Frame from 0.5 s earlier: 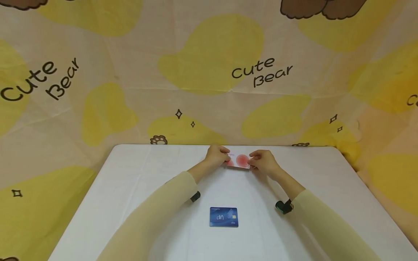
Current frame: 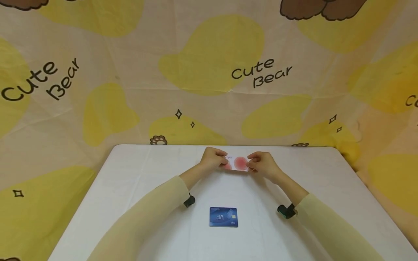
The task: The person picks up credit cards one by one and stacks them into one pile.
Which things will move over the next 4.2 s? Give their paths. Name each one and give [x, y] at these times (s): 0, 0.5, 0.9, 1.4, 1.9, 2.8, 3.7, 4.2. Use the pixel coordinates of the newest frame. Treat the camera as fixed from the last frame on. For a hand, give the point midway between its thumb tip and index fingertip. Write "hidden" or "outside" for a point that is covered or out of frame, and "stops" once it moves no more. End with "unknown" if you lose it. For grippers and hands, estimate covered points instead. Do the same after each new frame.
white and pink credit card: [236, 163] [234, 168] [231, 172] [228, 180] [226, 188] [224, 205] [224, 216] [224, 218]
left hand: [226, 159] [222, 164] [219, 167] [216, 175] [213, 185] [211, 202] [212, 212] [211, 214]
right hand: [245, 162] [243, 167] [240, 170] [237, 177] [235, 185] [232, 201] [233, 213] [233, 214]

